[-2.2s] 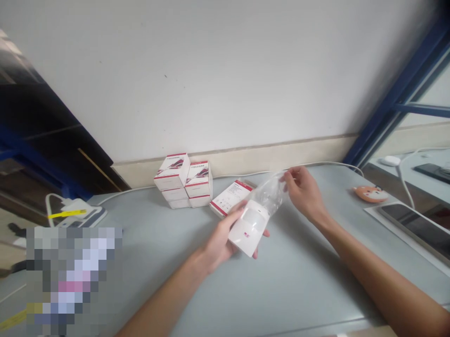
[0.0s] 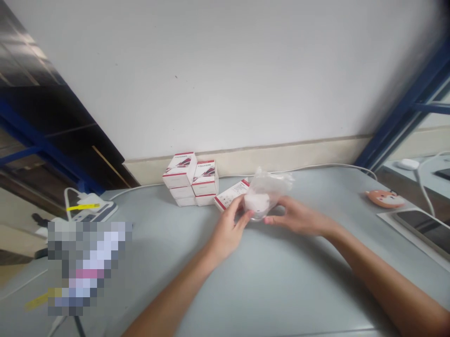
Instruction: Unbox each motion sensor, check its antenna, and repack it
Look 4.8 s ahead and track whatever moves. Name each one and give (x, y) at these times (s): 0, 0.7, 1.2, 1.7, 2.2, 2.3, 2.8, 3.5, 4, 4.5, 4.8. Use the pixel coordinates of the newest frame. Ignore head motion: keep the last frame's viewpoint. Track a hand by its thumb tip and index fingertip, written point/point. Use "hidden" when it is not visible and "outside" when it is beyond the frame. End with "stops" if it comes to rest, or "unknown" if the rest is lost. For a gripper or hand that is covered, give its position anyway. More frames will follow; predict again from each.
white motion sensor: (257, 204) (259, 205) (257, 209) (262, 216) (244, 197) (243, 197) (242, 193) (247, 204) (244, 223) (233, 211) (239, 207)
clear plastic bag: (268, 188) (259, 201) (257, 208) (262, 215) (244, 196) (243, 196) (244, 193) (248, 204) (244, 223) (233, 211) (239, 208)
left hand: (254, 210)/(253, 197) (260, 219)/(257, 208) (264, 226)/(253, 201) (269, 226)/(262, 210) (236, 193)/(244, 187) (236, 193)/(241, 186) (244, 200)/(229, 182) (250, 213)/(240, 199) (241, 201)/(249, 215) (229, 196)/(242, 207) (218, 182)/(251, 194)
right hand: (264, 218)/(256, 206) (259, 229)/(252, 213) (259, 223)/(253, 215) (261, 231)/(258, 219) (268, 194)/(259, 188) (271, 190)/(261, 184) (265, 192)/(268, 196) (267, 194)/(272, 200) (273, 209)/(271, 217) (257, 232)/(245, 206) (259, 209)/(251, 199)

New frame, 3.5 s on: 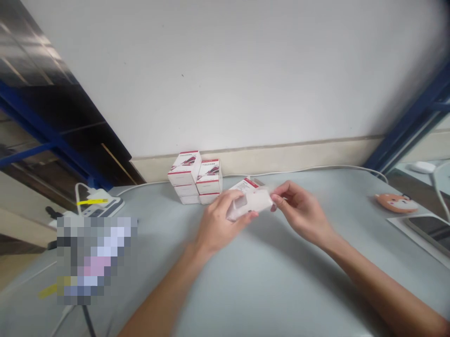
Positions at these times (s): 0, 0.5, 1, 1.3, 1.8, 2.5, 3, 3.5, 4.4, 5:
white motion sensor: (251, 203) (247, 222) (236, 210) (243, 206) (274, 173) (280, 171) hidden hidden hidden hidden
clear plastic bag: (252, 203) (247, 222) (236, 210) (242, 207) (274, 171) (283, 167) hidden hidden hidden hidden
red and white sensor box: (243, 187) (243, 187) (243, 187) (243, 187) (243, 201) (256, 195) (254, 193) (260, 200) (254, 210) (255, 211)
left hand: (253, 212)/(243, 198) (245, 200)/(253, 214) (233, 195)/(246, 206) (222, 181)/(255, 194) (242, 218)/(242, 194) (245, 211)/(248, 190) (245, 210)/(246, 191) (259, 221)/(239, 185) (260, 222)/(239, 193) (265, 227)/(248, 192)
right hand: (272, 194)/(276, 200) (277, 209)/(275, 217) (260, 232)/(249, 205) (263, 209)/(255, 198) (279, 183)/(280, 173) (281, 181)/(277, 186) (281, 183)/(273, 182) (276, 195)/(281, 171) (272, 206)/(269, 204) (271, 206)/(272, 207)

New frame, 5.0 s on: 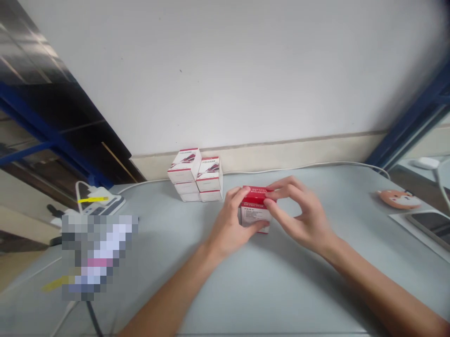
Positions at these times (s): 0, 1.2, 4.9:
red and white sensor box: (255, 208) (205, 158) hidden
left hand: (266, 224)/(248, 189) (161, 181)/(161, 171) (229, 210)/(236, 216)
right hand: (271, 202)/(272, 204) (214, 177)/(201, 164) (240, 238)/(222, 240)

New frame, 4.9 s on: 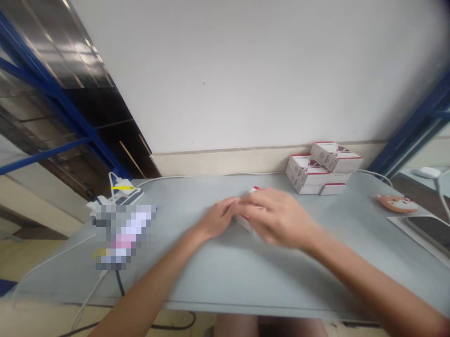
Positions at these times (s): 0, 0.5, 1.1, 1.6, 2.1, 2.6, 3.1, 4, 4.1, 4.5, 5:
red and white sensor box: (247, 212) (255, 207) (261, 192) (264, 193) (268, 197) (266, 199) (267, 197) (254, 189) (255, 188) (254, 189) (246, 183)
white mounting bracket plate: hidden hidden hidden hidden hidden hidden hidden (257, 182) (258, 181) (268, 183) (278, 196)
left hand: (239, 202)/(245, 208) (256, 199)/(254, 192) (266, 209)/(259, 179) (258, 205)/(258, 176) (271, 217)/(264, 184) (264, 216)/(275, 205) (265, 211)/(265, 186) (259, 200)/(248, 173) (258, 200)/(251, 173) (249, 197)/(259, 179) (245, 190)/(244, 168)
right hand: (251, 220)/(235, 221) (269, 193)/(268, 194) (274, 195)/(265, 183) (269, 195)/(271, 183) (272, 197)/(274, 190) (293, 176)/(282, 188) (286, 183)/(275, 185) (269, 193)/(267, 181) (270, 196)/(264, 183) (265, 188)/(267, 188) (282, 200)/(277, 198)

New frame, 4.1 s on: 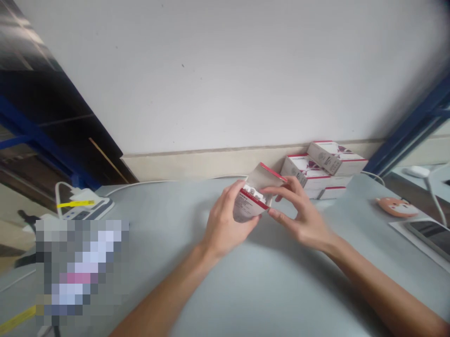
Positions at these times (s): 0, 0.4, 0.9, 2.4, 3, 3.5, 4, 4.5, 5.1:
red and white sensor box: (250, 200) (249, 201) (239, 194) (242, 199) (241, 197) (242, 198) (249, 201) (250, 206) (240, 206)
white mounting bracket plate: (255, 193) (266, 195) (275, 204) hidden (281, 218) stops
small white swivel mount: hidden hidden hidden hidden (276, 197) (293, 205) hidden hidden (295, 212)
left hand: (254, 214)/(245, 183) (243, 209)/(255, 189) (238, 201)/(237, 175) (241, 208)/(256, 191) (239, 203)/(245, 181) (239, 207)/(251, 190) (240, 210)/(260, 194) (243, 218)/(258, 190) (241, 219)/(250, 188)
right hand: (269, 210)/(261, 194) (263, 200)/(264, 199) (279, 209)/(273, 206) (262, 215)/(254, 208) (277, 199)/(281, 201) (291, 206)/(290, 205) (273, 206)/(261, 201) (271, 207)/(265, 205) (313, 169)/(305, 175)

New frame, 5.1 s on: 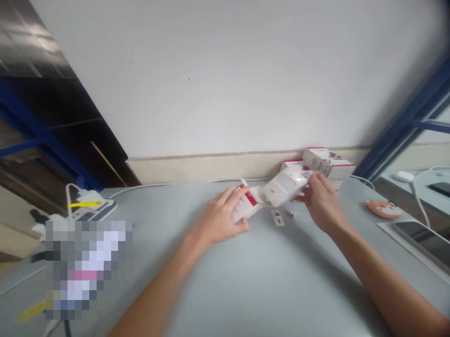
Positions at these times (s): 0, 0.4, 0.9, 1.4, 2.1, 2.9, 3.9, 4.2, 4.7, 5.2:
red and white sensor box: (241, 205) (208, 195) (204, 200) stops
white motion sensor: (283, 188) (284, 195) (270, 206) (264, 210) (231, 195) (273, 234) (274, 244) (274, 243) (274, 245) (267, 236)
clear plastic bag: (285, 186) (284, 194) (274, 201) (288, 186) (260, 201) stops
left hand: (242, 219)/(250, 189) (211, 204)/(223, 186) (266, 210)/(269, 215) (256, 206)/(264, 205) (227, 199)/(235, 186) (264, 220)/(287, 231) (264, 229)/(285, 239) (264, 229)/(285, 240) (262, 231)/(285, 238) (258, 226)/(280, 229)
right hand: (307, 172)/(300, 178) (297, 179)/(293, 184) (290, 184)/(289, 189) (317, 170)/(315, 173) (277, 195)/(276, 186) (307, 172)/(302, 173) (363, 156)/(354, 154) (357, 158)/(346, 156) (354, 161)/(357, 158) (315, 172)/(308, 170)

